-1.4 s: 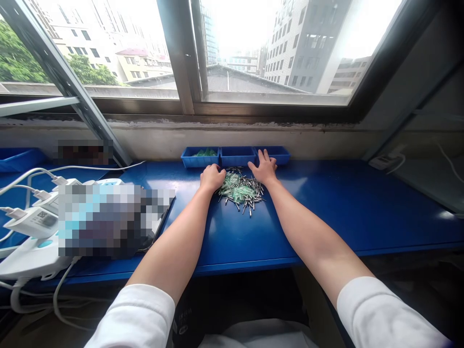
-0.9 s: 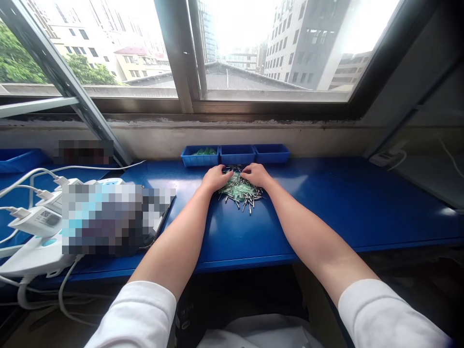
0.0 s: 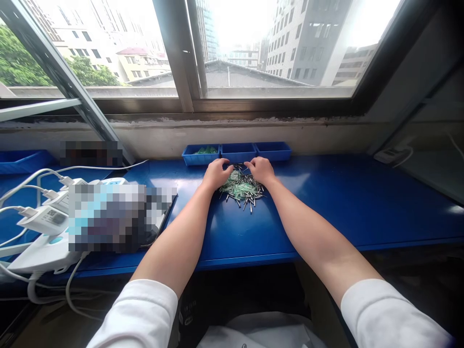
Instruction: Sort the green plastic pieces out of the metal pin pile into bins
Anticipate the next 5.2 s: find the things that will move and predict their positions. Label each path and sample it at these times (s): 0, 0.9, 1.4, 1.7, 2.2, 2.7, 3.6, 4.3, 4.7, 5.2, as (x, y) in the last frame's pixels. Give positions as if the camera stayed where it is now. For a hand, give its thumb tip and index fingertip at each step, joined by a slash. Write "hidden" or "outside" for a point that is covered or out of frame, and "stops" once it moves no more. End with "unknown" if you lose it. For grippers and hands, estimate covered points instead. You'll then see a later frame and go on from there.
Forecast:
small metal pin: hidden hidden hidden hidden hidden hidden hidden (239, 167) (238, 167) (240, 154)
left hand: (232, 166)/(230, 161) (234, 167)/(238, 166) (227, 164)/(228, 162) (224, 166)/(226, 164) (226, 167)/(224, 166) (234, 170)/(226, 165) (233, 168)/(227, 161) (238, 168)/(239, 168) (237, 167)/(238, 166) (232, 163)/(230, 160)
right hand: (245, 163)/(249, 168) (240, 157)/(240, 165) (253, 158)/(253, 150) (257, 163)/(263, 147) (256, 162)/(260, 152) (239, 174)/(244, 175) (245, 169)/(246, 171) (240, 164)/(241, 167) (240, 165)/(238, 164) (244, 161)/(241, 157)

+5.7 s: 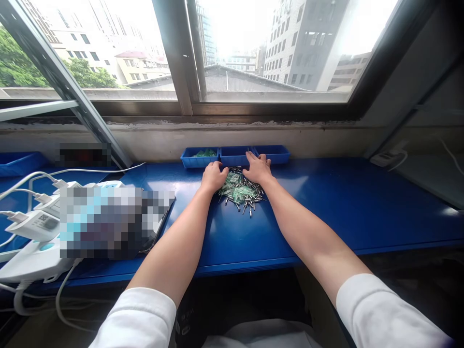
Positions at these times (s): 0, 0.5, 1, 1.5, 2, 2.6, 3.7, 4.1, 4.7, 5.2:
left hand: (227, 168)/(223, 165) (231, 171)/(225, 167) (232, 174)/(227, 171) (232, 175)/(227, 171) (232, 174)/(228, 171) (241, 169)/(242, 165) (231, 166)/(233, 169) (232, 166)/(233, 168) (225, 170)/(220, 167) (227, 171)/(222, 169)
right hand: (244, 170)/(247, 153) (247, 164)/(247, 160) (239, 180)/(240, 180) (241, 181)/(241, 180) (243, 173)/(242, 170) (239, 165)/(243, 163) (244, 164)/(241, 164) (245, 164)/(241, 164) (250, 164)/(257, 150) (241, 168)/(246, 153)

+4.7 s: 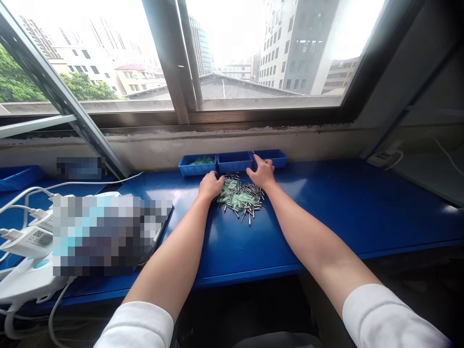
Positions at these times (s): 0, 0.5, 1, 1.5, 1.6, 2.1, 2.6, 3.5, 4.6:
left hand: (224, 176)/(218, 174) (225, 178)/(220, 176) (226, 177)/(220, 176) (226, 177)/(221, 176) (226, 177)/(221, 176) (227, 177)/(222, 178) (234, 177)/(235, 172) (231, 173)/(232, 177) (223, 175)/(222, 175)
right hand: (248, 170)/(254, 155) (239, 174)/(243, 159) (252, 171)/(260, 158) (245, 182)/(245, 182) (246, 182)/(245, 183) (244, 181)/(244, 184) (240, 178)/(241, 181) (241, 165)/(240, 172) (250, 170)/(258, 157)

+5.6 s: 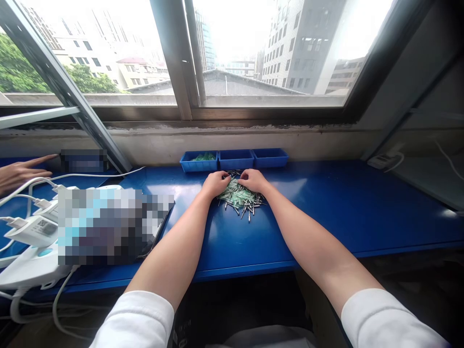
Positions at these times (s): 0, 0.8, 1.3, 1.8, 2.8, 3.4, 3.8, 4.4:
translucent green plastic piece: (233, 185) (234, 181) (236, 173) (237, 168) (197, 158) (202, 157) stops
left hand: (231, 178)/(230, 177) (231, 175)/(233, 175) (238, 177)/(236, 173) (234, 171)/(232, 162) (217, 168)/(205, 156) (213, 168)/(197, 158) (209, 168)/(197, 158) (209, 166)/(206, 163)
right hand: (238, 181)/(241, 180) (237, 180)/(235, 175) (239, 172)/(242, 169) (238, 169)/(243, 162) (241, 176)/(240, 171) (239, 177)/(239, 173) (239, 178)/(238, 174) (237, 178)/(237, 176)

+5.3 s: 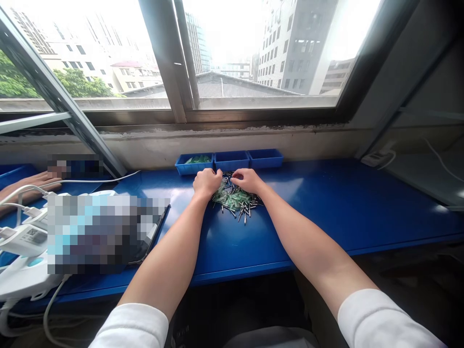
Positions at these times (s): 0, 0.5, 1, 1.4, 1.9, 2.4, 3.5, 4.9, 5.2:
translucent green plastic piece: (219, 192) (228, 173) (231, 169) (232, 168) (192, 147) (195, 160) stops
left hand: (220, 170)/(217, 179) (231, 173)/(230, 171) (229, 171)/(226, 164) (229, 169)/(229, 168) (210, 165)/(196, 152) (211, 171)/(201, 161) (220, 175)/(218, 171) (223, 167)/(222, 171) (222, 167)/(222, 171)
right hand: (232, 180)/(231, 180) (234, 173)/(231, 173) (237, 169)/(236, 164) (237, 166)/(240, 157) (235, 172)/(237, 162) (234, 176)/(234, 169) (222, 193)/(220, 186) (220, 201)/(221, 190) (220, 200)/(223, 188)

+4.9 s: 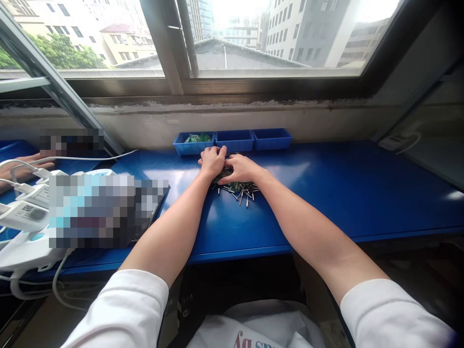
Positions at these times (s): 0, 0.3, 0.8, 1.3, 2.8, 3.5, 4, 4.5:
translucent green plastic piece: (225, 174) (226, 171) (227, 166) (229, 155) (193, 138) stops
left hand: (224, 147)/(223, 151) (224, 146)/(223, 151) (225, 145)/(225, 152) (230, 158)/(231, 153) (189, 139)/(185, 140) (198, 130)/(191, 136) (219, 149)/(219, 152) (229, 158)/(221, 159)
right hand: (221, 183)/(222, 171) (221, 182)/(224, 170) (225, 162)/(230, 158) (229, 152)/(233, 154) (239, 153)/(239, 151) (237, 156)/(237, 154) (241, 182)/(239, 169) (227, 178)/(231, 172)

